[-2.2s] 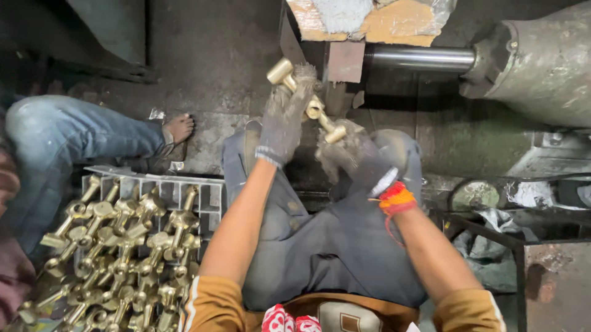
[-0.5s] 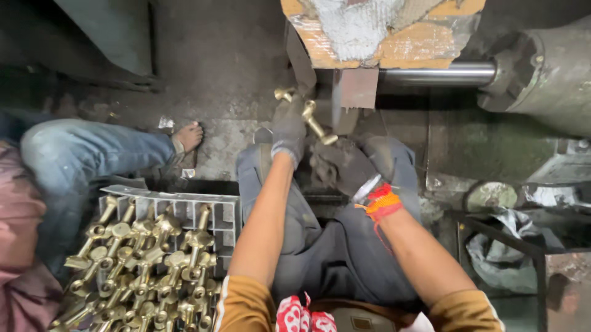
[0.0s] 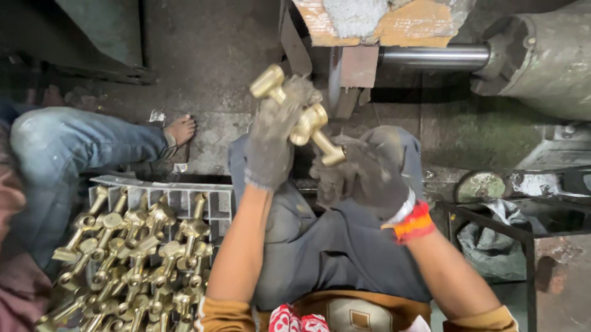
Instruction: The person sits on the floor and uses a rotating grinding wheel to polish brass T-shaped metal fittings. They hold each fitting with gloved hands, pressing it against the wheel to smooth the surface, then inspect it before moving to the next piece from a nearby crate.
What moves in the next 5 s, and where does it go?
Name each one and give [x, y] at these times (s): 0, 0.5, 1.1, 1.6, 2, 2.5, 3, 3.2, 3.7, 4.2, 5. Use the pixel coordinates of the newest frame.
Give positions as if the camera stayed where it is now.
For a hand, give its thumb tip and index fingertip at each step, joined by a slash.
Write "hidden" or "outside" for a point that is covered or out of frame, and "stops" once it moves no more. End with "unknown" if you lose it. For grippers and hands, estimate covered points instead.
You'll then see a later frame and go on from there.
brass T-shaped fitting: [307, 123] [314, 95] [306, 95] [316, 142] [398, 185] [396, 137] [346, 110] [341, 126] [340, 128] [383, 140] [436, 243]
left hand: [291, 109]/[297, 99] [308, 82]/[314, 81] [296, 95]/[300, 83] [303, 117]/[312, 107] [332, 200]/[331, 177] [357, 178]/[351, 156] [348, 139]/[342, 135] [349, 138]/[344, 134] [345, 135]/[345, 136] [348, 171]/[344, 161] [375, 255]/[373, 218]
right hand: [333, 168]/[332, 149] [315, 138]/[311, 142] [320, 133]/[315, 136] [354, 161]/[334, 145] [397, 193]/[396, 170] [392, 143]/[387, 134] [351, 91]/[349, 81] [343, 104]/[349, 90] [338, 111]/[344, 103] [377, 152]/[382, 135] [446, 247]/[442, 223]

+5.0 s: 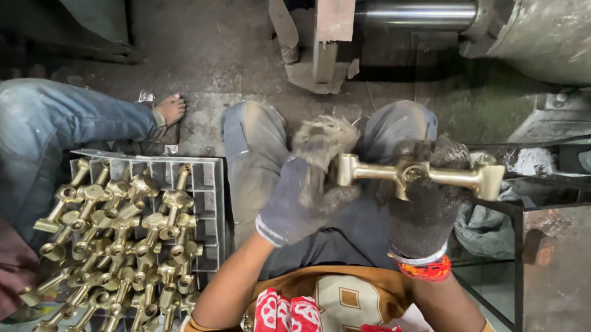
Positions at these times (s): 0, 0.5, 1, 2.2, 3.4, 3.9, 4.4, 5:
brass T-shaped fitting: [413, 173] [382, 116] [336, 83] [367, 90] [350, 102] [349, 93] stops
left hand: [354, 191]/[349, 148] [331, 140]/[336, 149] [339, 101]/[336, 101] [336, 125]/[333, 124] [302, 76]/[324, 97] [307, 80]/[319, 97] [305, 81]/[324, 92] [306, 83]/[320, 99]
right hand: [424, 178]/[420, 156] [371, 127]/[379, 109] [341, 74]/[341, 59] [364, 105]/[361, 82] [372, 106]/[378, 102] [368, 78]/[365, 85] [366, 86]/[367, 102] [375, 91]/[375, 102]

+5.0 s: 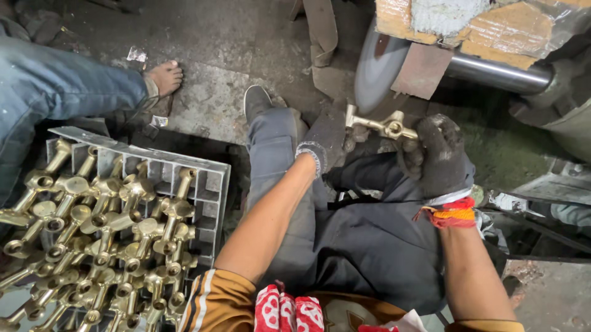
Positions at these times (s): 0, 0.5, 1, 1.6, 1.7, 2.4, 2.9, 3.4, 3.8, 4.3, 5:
brass T-shaped fitting: [392, 127] [403, 131] [430, 217] [390, 130] [391, 129] [389, 129] [391, 131] [397, 121] [420, 198] [413, 213] [407, 139]
reddish-brown polishing compound bar: [514, 293] [514, 293] [514, 293] [514, 293] [514, 293] [514, 293] [514, 293] [514, 293] [514, 293] [514, 293] outside
left hand: [342, 102]/[354, 122] [356, 108]/[366, 123] [377, 159]/[379, 176] [343, 105]/[353, 115] [344, 107]/[349, 108] [337, 91]/[353, 121] [344, 91]/[354, 106] [345, 99]/[359, 116] [377, 139]/[381, 169] [381, 212]/[390, 185] [370, 110]/[374, 128]
right hand: [422, 134]/[418, 145] [442, 131]/[434, 143] [463, 246]/[483, 236] [427, 137]/[426, 132] [426, 136]/[421, 137] [422, 134]/[421, 145] [421, 136]/[417, 145] [426, 128]/[418, 116] [454, 224]/[457, 220] [526, 234]/[539, 228] [577, 234]/outside

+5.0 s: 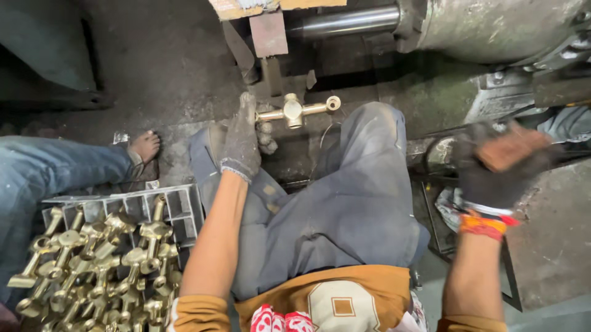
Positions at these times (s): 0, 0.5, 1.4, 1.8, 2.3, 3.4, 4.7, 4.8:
brass T-shaped fitting: [293, 111] [290, 107] [291, 111] [321, 127] [317, 117] [302, 103] stops
reddish-brown polishing compound bar: [511, 148] [291, 118] [466, 144] [492, 185] [521, 230] stops
left hand: [246, 94]/[265, 110] [256, 103]/[268, 111] [252, 93]/[269, 110] [276, 108]/[293, 113] [259, 95]/[289, 109] [259, 92]/[282, 111] stops
right hand: [464, 143]/[520, 124] [267, 128]/[284, 116] [438, 132]/[473, 124] [495, 202]/[516, 200] [334, 120]/[335, 114] [322, 98]/[323, 90] [324, 80]/[319, 97] [325, 82]/[322, 102]

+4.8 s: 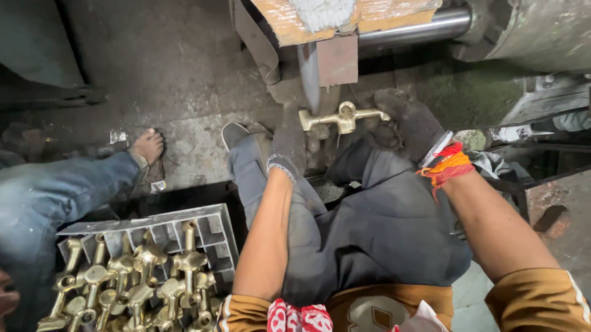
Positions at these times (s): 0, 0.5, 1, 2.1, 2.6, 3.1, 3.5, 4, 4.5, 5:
brass T-shaped fitting: [346, 117] [351, 112] [347, 169] [397, 262] [345, 132] [342, 130] [345, 129] [349, 124] [342, 147] [392, 281]
left hand: [289, 100]/[311, 119] [295, 102]/[315, 119] [282, 123]/[316, 142] [335, 200]/[350, 180] [289, 112]/[312, 137] [285, 113]/[309, 129] [286, 115]/[308, 133] [293, 112]/[312, 135] [282, 119]/[308, 142] [354, 176]/[365, 162]
right hand: [378, 98]/[373, 120] [385, 119]/[381, 100] [385, 198]/[389, 189] [432, 318]/[437, 298] [384, 138]/[381, 135] [370, 122]/[363, 123] [375, 107]/[367, 118] [375, 100]/[366, 116] [378, 163]/[380, 148] outside/[410, 309]

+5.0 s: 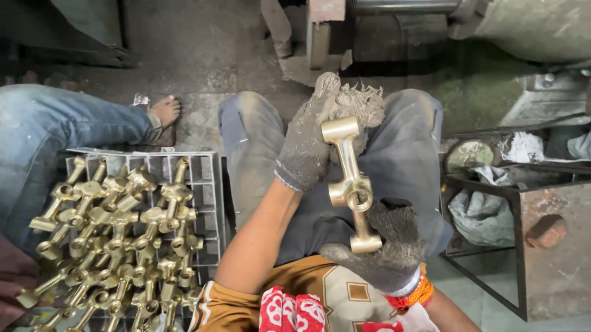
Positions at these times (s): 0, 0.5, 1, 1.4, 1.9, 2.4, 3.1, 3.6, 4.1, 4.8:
brass T-shaped fitting: [352, 192] [373, 192] [338, 85] [337, 85] [339, 85] [338, 81] [332, 81] [337, 78] [339, 77] [346, 80]
left hand: [329, 95]/[344, 93] [338, 129]/[335, 92] [291, 60]/[306, 88] [291, 78]/[303, 96] [306, 104]/[291, 68] [313, 101]/[290, 61] [287, 62]/[302, 84] [291, 65]/[306, 85] [293, 67]/[309, 87] [292, 65]/[311, 82]
right hand: [322, 248]/[361, 206] [364, 217]/[386, 207] [367, 87]/[367, 84] [358, 77]/[358, 71] [356, 66]/[354, 66] [349, 89]/[351, 60] [354, 88]/[360, 75] [359, 63]/[361, 74] [362, 50]/[360, 74] [382, 88]/[374, 63]

